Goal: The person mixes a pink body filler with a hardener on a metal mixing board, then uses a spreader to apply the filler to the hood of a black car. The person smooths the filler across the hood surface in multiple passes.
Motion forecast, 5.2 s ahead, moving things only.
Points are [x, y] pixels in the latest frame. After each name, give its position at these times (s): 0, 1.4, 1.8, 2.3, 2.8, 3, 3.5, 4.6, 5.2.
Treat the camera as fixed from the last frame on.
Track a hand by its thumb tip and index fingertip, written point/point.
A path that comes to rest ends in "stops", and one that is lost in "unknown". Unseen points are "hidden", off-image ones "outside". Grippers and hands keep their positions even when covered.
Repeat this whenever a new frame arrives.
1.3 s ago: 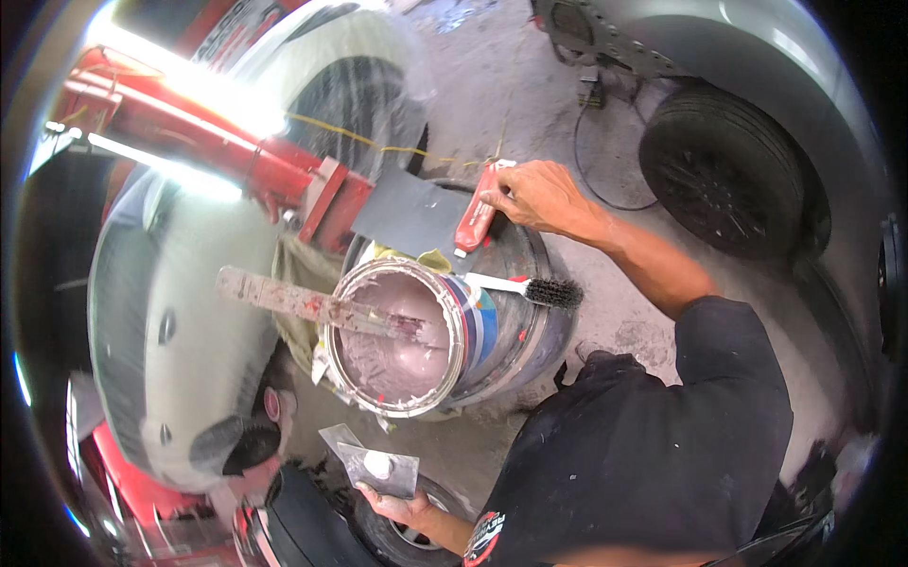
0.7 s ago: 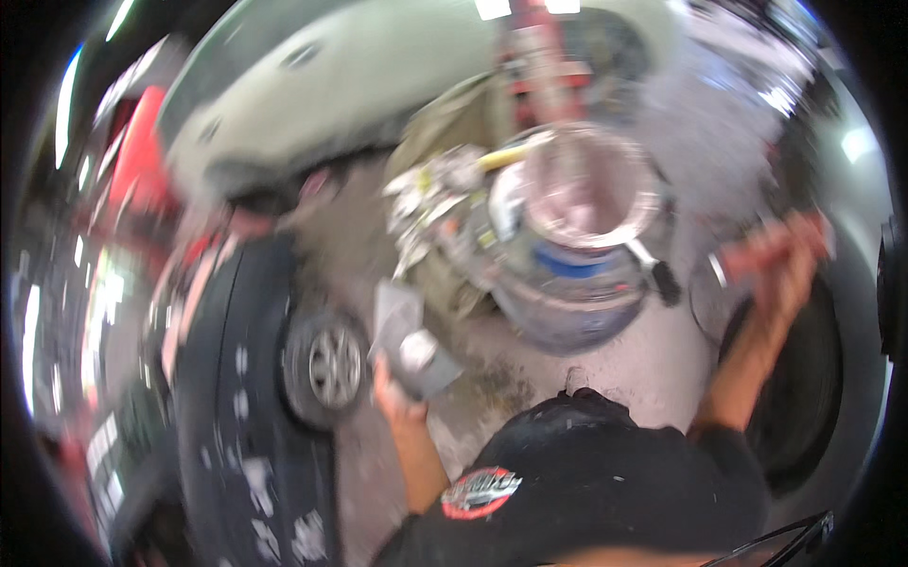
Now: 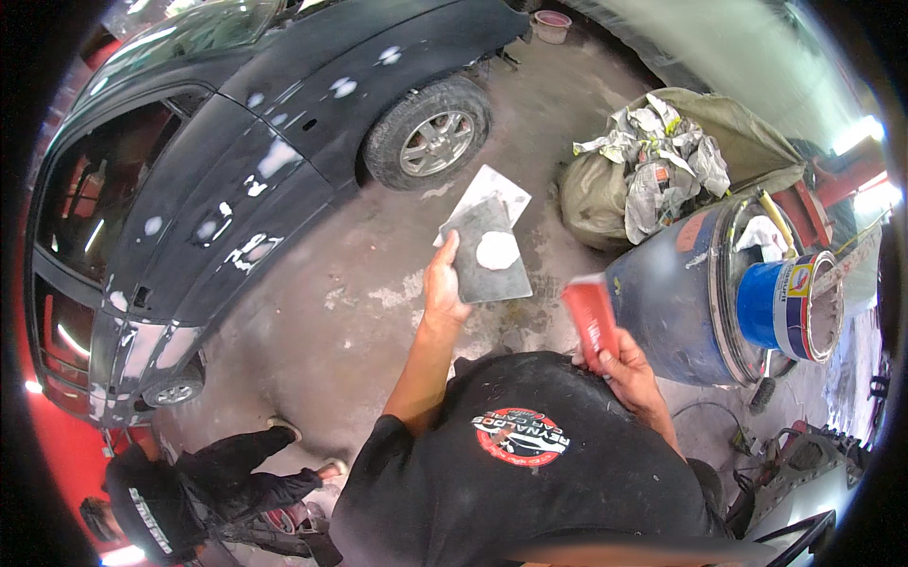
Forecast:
red hardener tube: [593, 323] [606, 290] [625, 296] [640, 303] [725, 260] [700, 241] [739, 229] [681, 280] [676, 282]
metal mixing board with filler: [488, 258] [492, 266] [512, 268] [512, 268] [504, 270] [513, 270] [499, 274] [515, 281] [520, 284]
metal spreader: [495, 194] [509, 206] [535, 210] [534, 212] [528, 216] [538, 218] [519, 220] [541, 227] [549, 230]
small white tube cap: hidden [593, 360] [599, 360] [608, 360] hidden hidden hidden [736, 296] [736, 296]
left hand: [449, 230]/[467, 221] [460, 240]/[476, 233] [484, 237]/[498, 231] [483, 237]/[499, 230] [478, 238]/[498, 232] [489, 239]/[509, 234] [471, 246]/[491, 239] [487, 252]/[504, 245] [492, 253]/[512, 247]
right hand: [601, 352]/[592, 330] [615, 324]/[591, 317] [624, 331]/[611, 331] [621, 322]/[618, 302] [718, 288]/[728, 273] [724, 262]/[730, 241] [740, 243]/[748, 232] [670, 283]/[653, 285] [673, 295]/[658, 293]

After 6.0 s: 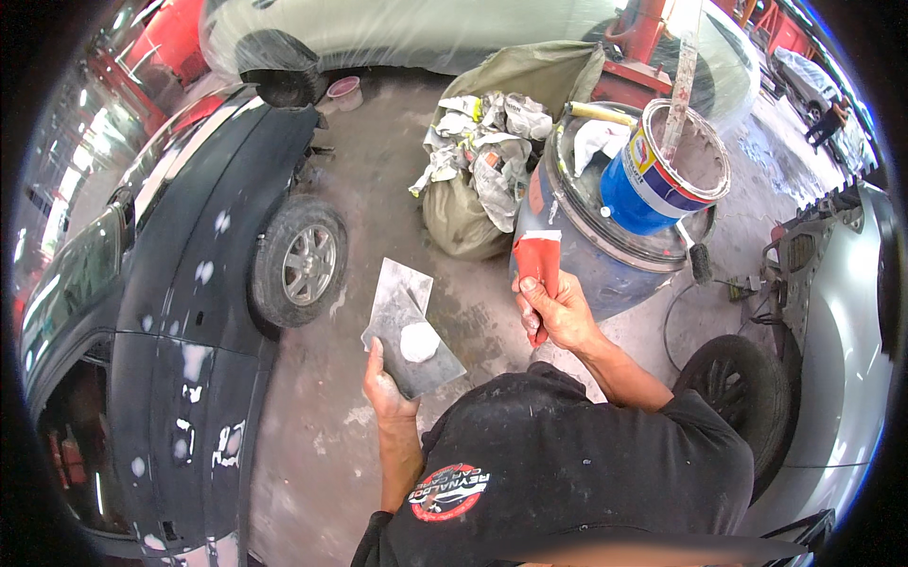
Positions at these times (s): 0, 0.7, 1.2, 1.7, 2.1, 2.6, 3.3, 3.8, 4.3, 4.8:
red hardener tube: [538, 276] [555, 274] [521, 289] [509, 295] [504, 297] [497, 303] [489, 307] [512, 283] [529, 282] [536, 192]
metal mixing board with filler: [416, 349] [446, 337] [456, 339] [464, 341] [464, 339] [461, 344] [461, 347] [453, 342] [448, 333] [430, 340]
metal spreader: [403, 286] [428, 264] [427, 265] [436, 267] [436, 267] [444, 271] [448, 272] [446, 269] [442, 262] [421, 280]
left hand: [372, 339]/[388, 323] [400, 326]/[417, 313] [419, 329]/[449, 322] [427, 325]/[460, 327] [431, 329]/[463, 328] [429, 336]/[457, 327] [420, 337]/[439, 326] [408, 325]/[428, 310] [400, 320]/[421, 304] [384, 328]/[404, 311]
right hand: [524, 279]/[514, 287] [529, 291]/[510, 278] [503, 307]/[495, 298] [498, 311]/[490, 304] [493, 311]/[491, 305] [499, 308]/[501, 304] [502, 312]/[505, 305] [505, 290]/[496, 291] [518, 280]/[510, 276] [554, 195]/[552, 179]

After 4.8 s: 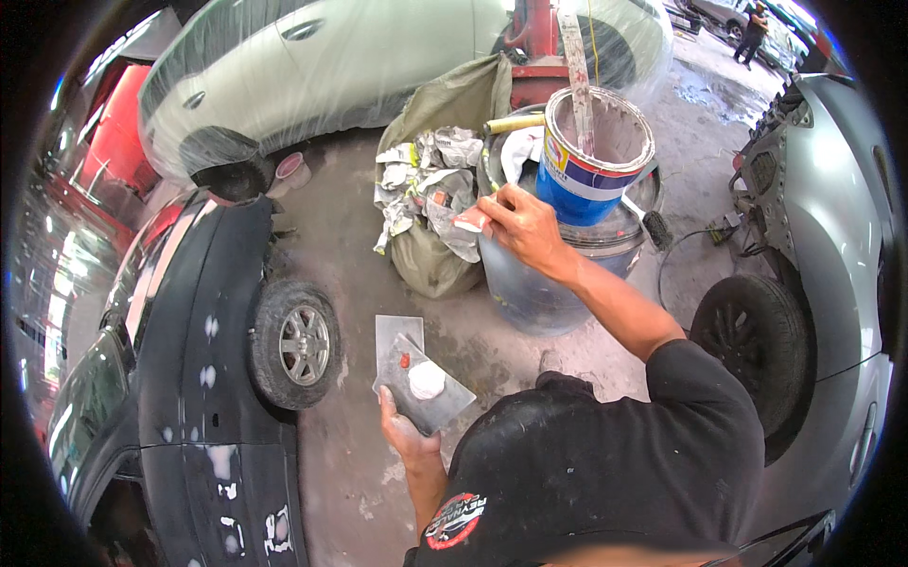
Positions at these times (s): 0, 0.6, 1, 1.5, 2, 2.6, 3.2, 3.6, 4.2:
red hardener tube: [477, 221] [507, 218] [513, 203] stops
metal mixing board with filler: [424, 387] [452, 385] [479, 366] [365, 391] [400, 388] [384, 399] [433, 395] [427, 394] [423, 393]
metal spreader: [399, 335] [398, 322] [429, 304] [470, 311] [422, 373] [444, 395] [442, 333] [460, 347] [454, 381]
left hand: [379, 388]/[392, 367] [415, 381]/[411, 351] [447, 360]/[452, 334] [344, 415]/[343, 390] [391, 400]/[394, 376] [359, 406]/[355, 386] [408, 395]/[407, 376] [399, 395]/[402, 380] [396, 389]/[397, 373]
right hand: [493, 218]/[485, 206] [479, 244]/[468, 227] [444, 281]/[426, 294] [482, 305]/[451, 276] [457, 394]/[415, 391] [496, 419]/[453, 425] [497, 369]/[441, 374] [506, 380]/[448, 383] [504, 384]/[440, 392]

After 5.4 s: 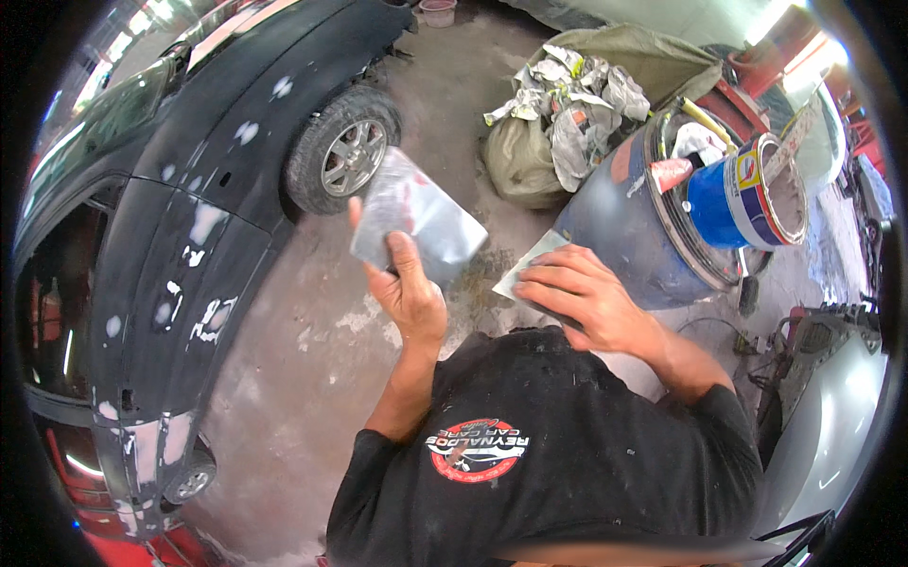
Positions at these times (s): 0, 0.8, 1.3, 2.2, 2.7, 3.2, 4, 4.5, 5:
metal mixing board with filler: [417, 221] [499, 276] [484, 271] [470, 262] [467, 228] [484, 267] [479, 267] [492, 268] [468, 265]
metal spreader: [533, 271] [554, 270] [572, 237] [562, 233] [520, 270] [570, 239] [545, 264] [540, 234] [557, 241]
left hand: [404, 233]/[393, 204] [478, 262]/[482, 245] [457, 258]/[465, 243] [445, 248]/[451, 232] [450, 231]/[443, 200] [462, 249]/[468, 233] [457, 252]/[473, 246] [470, 253]/[475, 236] [437, 249]/[445, 235]
right hand: [556, 329]/[518, 302] [592, 301]/[541, 274] [606, 288]/[568, 255] [580, 284]/[546, 245] [536, 321]/[499, 289] [564, 284]/[536, 249] [568, 324]/[520, 295] [577, 302]/[530, 278] [565, 307]/[528, 275]

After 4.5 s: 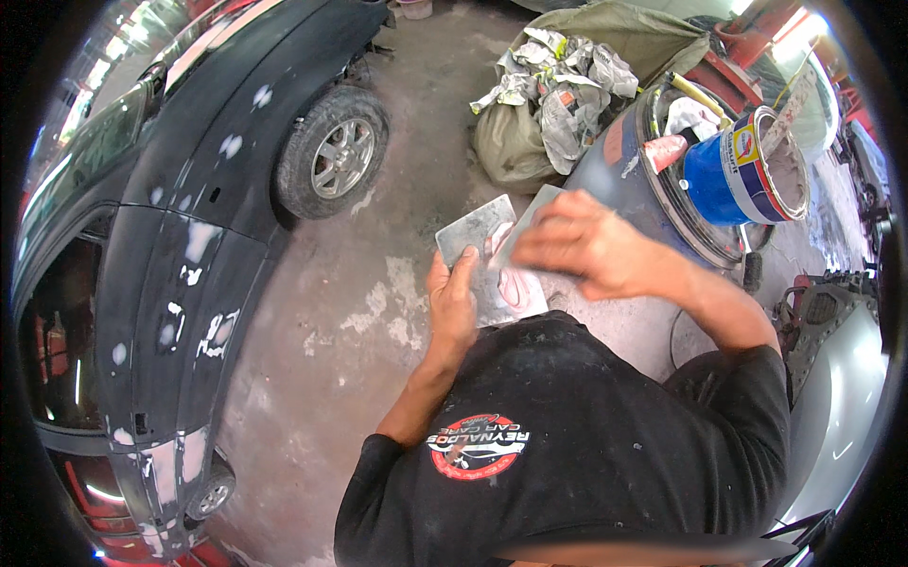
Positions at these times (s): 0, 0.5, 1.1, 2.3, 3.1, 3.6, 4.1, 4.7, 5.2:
metal mixing board with filler: [488, 264] [463, 262] [437, 232] [471, 258] [409, 231] [472, 272] [478, 268] [477, 256] [464, 258]
metal spreader: [533, 227] [552, 232] [509, 265] [529, 260] [521, 265] [542, 200] [541, 238] [553, 237] [548, 234]
left hand: [464, 250]/[468, 232] [429, 249]/[437, 233] [420, 242]/[401, 208] [453, 251]/[461, 236] [398, 244]/[376, 215] [445, 263]/[446, 244] [447, 258]/[455, 242] [452, 244]/[453, 224] [427, 244]/[435, 231]
right hand: [577, 294]/[526, 273] [565, 298]/[524, 269] [534, 314]/[488, 289] [564, 314]/[504, 285] [550, 316]/[504, 290] [569, 266]/[530, 233] [563, 310]/[505, 263] [573, 295]/[517, 268] [562, 299]/[514, 273]

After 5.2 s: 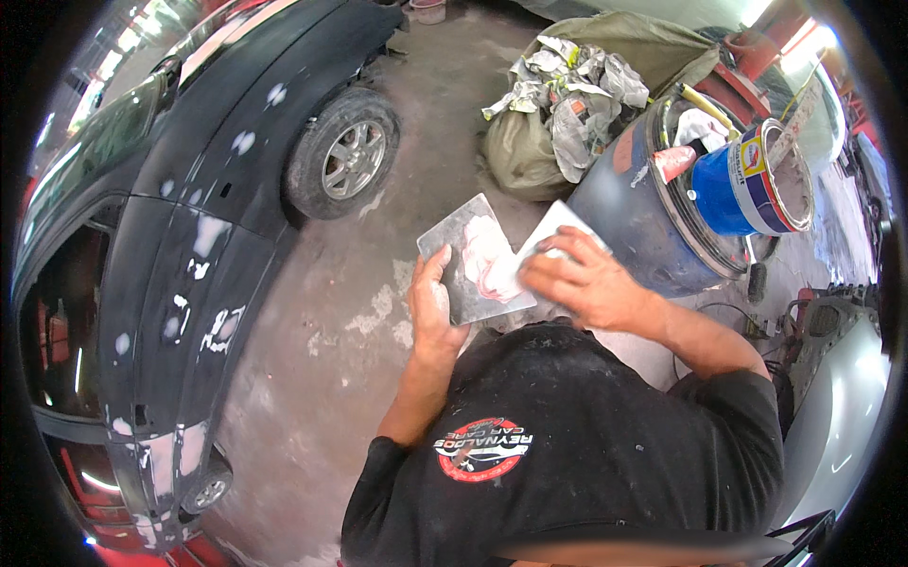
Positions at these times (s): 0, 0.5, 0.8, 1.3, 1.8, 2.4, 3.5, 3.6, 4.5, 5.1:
metal mixing board with filler: [475, 261] [470, 237] [416, 234] [487, 273] [496, 270] [491, 263] [501, 270] [493, 265] [462, 241] [482, 271]
metal spreader: [559, 240] [507, 259] [529, 267] [554, 215] [547, 261] [521, 258] [545, 218] [557, 235] [507, 264] [541, 245]
left hand: [439, 246]/[447, 234] [450, 247]/[464, 220] [392, 241]/[378, 212] [453, 256]/[459, 243] [462, 257]/[472, 243] [467, 256]/[479, 237] [474, 257]/[480, 238] [473, 257]/[478, 237] [454, 249]/[451, 221] [456, 256]/[463, 240]
right hand: [570, 304]/[524, 277] [530, 309]/[493, 270] [551, 327]/[510, 297] [585, 280]/[551, 236] [576, 313]/[521, 270] [542, 293]/[504, 253] [591, 291]/[528, 267] [587, 284]/[525, 264] [540, 312]/[491, 279] [554, 299]/[525, 274]

